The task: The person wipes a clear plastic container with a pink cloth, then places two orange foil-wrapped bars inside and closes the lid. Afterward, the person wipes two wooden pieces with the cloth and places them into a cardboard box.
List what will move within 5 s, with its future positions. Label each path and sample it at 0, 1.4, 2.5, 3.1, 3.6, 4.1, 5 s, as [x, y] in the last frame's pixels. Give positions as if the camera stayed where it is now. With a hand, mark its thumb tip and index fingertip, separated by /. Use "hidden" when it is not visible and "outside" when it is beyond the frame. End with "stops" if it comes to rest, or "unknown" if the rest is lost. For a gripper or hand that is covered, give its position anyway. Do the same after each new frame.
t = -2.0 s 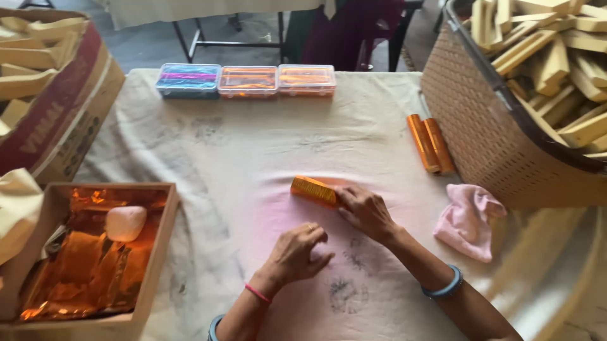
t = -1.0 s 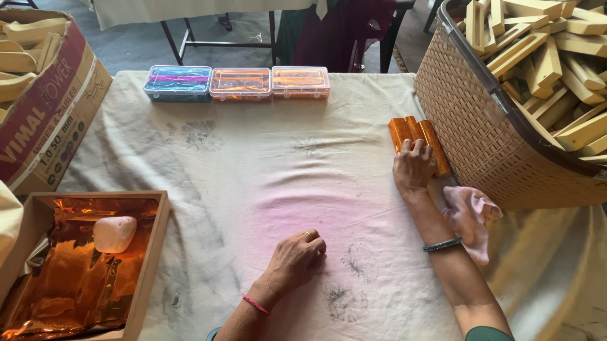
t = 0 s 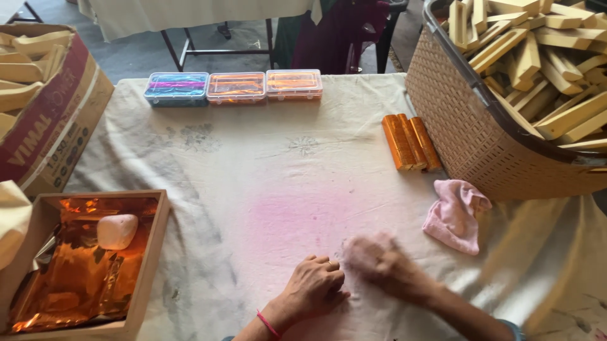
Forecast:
pink cloth: [456, 215] [310, 142] [478, 236] [393, 180] [383, 174] stops
clear plastic container with hinged lid: hidden hidden hidden outside outside outside [305, 176]
left hand: [347, 296]/[330, 291] [336, 268]/[331, 266] [262, 224]/[262, 224] [264, 291]/[260, 274] outside outside [260, 165]/[263, 167]
right hand: [366, 264]/[348, 254] [305, 147]/[299, 135] [462, 235]/[462, 243] [351, 188]/[351, 166] [354, 192]/[352, 175] [350, 192]/[346, 175] [369, 184]/[379, 165]

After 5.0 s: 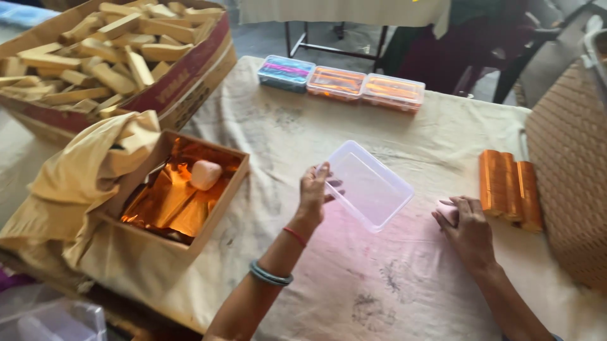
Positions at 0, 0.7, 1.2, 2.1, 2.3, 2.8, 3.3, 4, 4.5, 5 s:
pink cloth: [450, 212] [419, 167] [372, 176] [408, 190] [406, 173] [384, 199] [411, 183] [411, 166] [423, 177] [444, 183]
clear plastic container with hinged lid: [366, 186] [370, 189] [379, 196] [375, 195] [375, 194] [379, 193] [376, 194] [386, 198] [382, 182] [384, 180]
left hand: [327, 162]/[330, 166] [333, 157]/[340, 150] [344, 165]/[341, 145] [355, 223]/[346, 153] [354, 223]/[349, 155] [357, 223]/[342, 152] [356, 222]/[346, 154] [358, 223]/[355, 162] [362, 196]/[351, 161] [371, 196]/[352, 177]
right hand: [434, 215]/[452, 199] [409, 171]/[422, 155] [347, 186]/[348, 163] [408, 203]/[404, 203] [401, 182]/[395, 174] [369, 211]/[362, 203] [372, 171]/[373, 166] [414, 165]/[415, 161] [439, 183]/[430, 175] [442, 187]/[443, 186]

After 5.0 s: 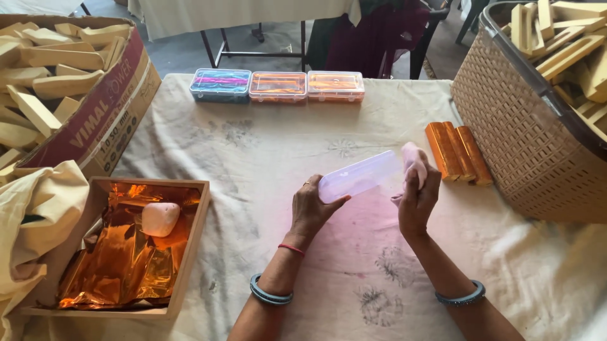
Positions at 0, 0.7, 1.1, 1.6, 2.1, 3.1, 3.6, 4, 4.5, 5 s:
pink cloth: [413, 166] [388, 161] [386, 161] [392, 173] [357, 178] [388, 169] [398, 179] [405, 190] [396, 173] [379, 179]
clear plastic container with hinged lid: [358, 176] [353, 179] [351, 177] [352, 176] [364, 160] [347, 177] [361, 182] [365, 180] [360, 181] [342, 174]
left hand: [349, 195]/[325, 180] [344, 199]/[329, 185] [343, 198]/[324, 185] [343, 188]/[332, 171] [352, 193]/[335, 175] [334, 180]/[322, 175] [344, 191]/[333, 182] [348, 198]/[336, 172] [369, 198]/[351, 167] [338, 180]/[322, 161]
right hand: [413, 170]/[412, 169] [387, 177]/[380, 168] [383, 180]/[373, 176] [395, 171]/[388, 171] [361, 205]/[350, 194] [368, 183]/[369, 163] [392, 167]/[393, 157] [389, 174]/[399, 151] [359, 204]/[374, 175] [371, 178]/[373, 158]

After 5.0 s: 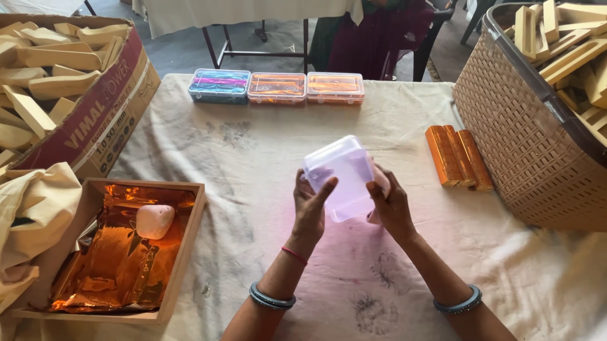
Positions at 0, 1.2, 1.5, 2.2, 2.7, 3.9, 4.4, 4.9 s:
pink cloth: [379, 185] [369, 200] [326, 188] [338, 187] [377, 209] [398, 214] [400, 212] [362, 185]
clear plastic container with hinged lid: [341, 178] [349, 213] [346, 217] [348, 216] [355, 209] [359, 196] [371, 215] [350, 201]
left hand: [338, 184]/[322, 166] [322, 185]/[325, 174] [319, 183]/[323, 178] [319, 182]/[324, 174] [319, 183]/[325, 172] [342, 193]/[321, 169] [331, 186]/[329, 184] [325, 192]/[308, 177]
right hand: [371, 183]/[374, 163] [345, 201]/[345, 177] [330, 202]/[326, 184] [333, 194]/[323, 180] [410, 208]/[402, 197] [396, 213]/[405, 202] [396, 216]/[404, 211] [373, 185]/[372, 173]

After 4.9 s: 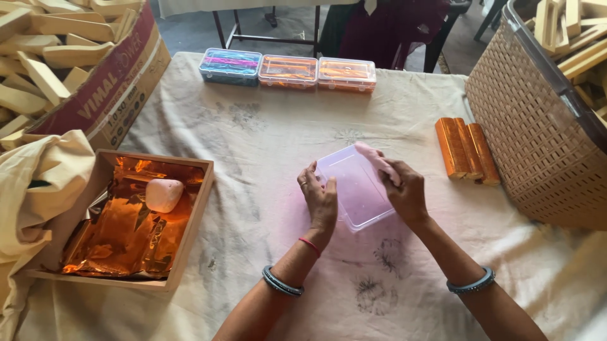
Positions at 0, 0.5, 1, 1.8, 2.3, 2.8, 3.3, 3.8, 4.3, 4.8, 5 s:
pink cloth: [377, 162] [441, 226] [441, 226] [441, 226] [441, 226] [441, 226] [441, 226] [419, 210] [361, 174] [286, 170] [296, 144]
clear plastic container with hinged lid: [357, 187] [358, 188] [358, 190] [362, 189] [357, 184] [362, 183] [359, 189] [341, 173] [346, 181] [351, 181] [341, 183]
left hand: [332, 177]/[315, 161] [311, 164]/[311, 157] [312, 162]/[320, 159] [346, 178]/[330, 153] [346, 183]/[324, 147] [347, 192]/[326, 143] [315, 160]/[321, 140] [299, 153]/[311, 157] [307, 157]/[321, 152] [302, 153]/[325, 149] [301, 151]/[324, 139]
right hand: [381, 171]/[380, 159] [376, 227]/[397, 181] [350, 228]/[372, 187] [390, 205]/[383, 185] [381, 203]/[379, 187] [399, 188]/[405, 174] [413, 162]/[413, 168] [425, 225]/[424, 194] [405, 190]/[400, 169] [314, 187]/[305, 166] [338, 149]/[336, 128]

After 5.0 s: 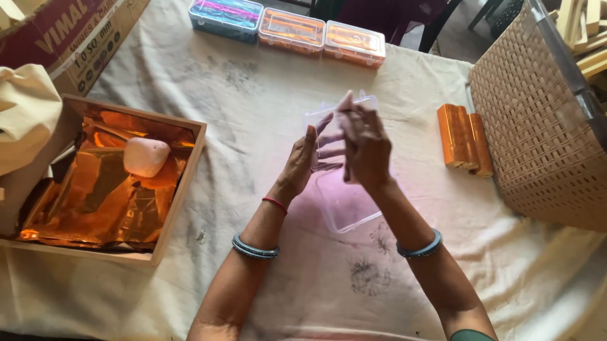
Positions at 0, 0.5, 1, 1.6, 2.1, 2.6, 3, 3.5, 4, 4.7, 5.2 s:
pink cloth: [348, 118] [366, 125] [382, 171] [365, 154] [338, 177] [370, 153] [344, 162] [332, 195] [370, 172] [362, 213] [393, 170]
clear plastic container with hinged lid: [345, 169] [354, 175] [355, 173] [344, 153] [356, 139] [372, 144] [349, 129] [373, 138] [381, 152] [379, 141] [381, 148]
left hand: [309, 130]/[331, 120] [320, 139]/[338, 128] [331, 142]/[345, 135] [323, 140]/[328, 134] [334, 136]/[340, 144] [360, 147]/[358, 148] [330, 136]/[332, 139] [349, 149]/[345, 158] [363, 157]/[353, 167] [360, 155]/[350, 167] [366, 160]/[363, 158]
right hand: [345, 133]/[348, 109] [350, 141]/[351, 125] [377, 159]/[375, 156] [354, 179]/[357, 158] [334, 195]/[327, 192] [361, 171]/[363, 162] [342, 174]/[355, 155] [334, 202]/[319, 176] [375, 210]/[373, 182] [339, 214]/[335, 206] [366, 190]/[378, 165]

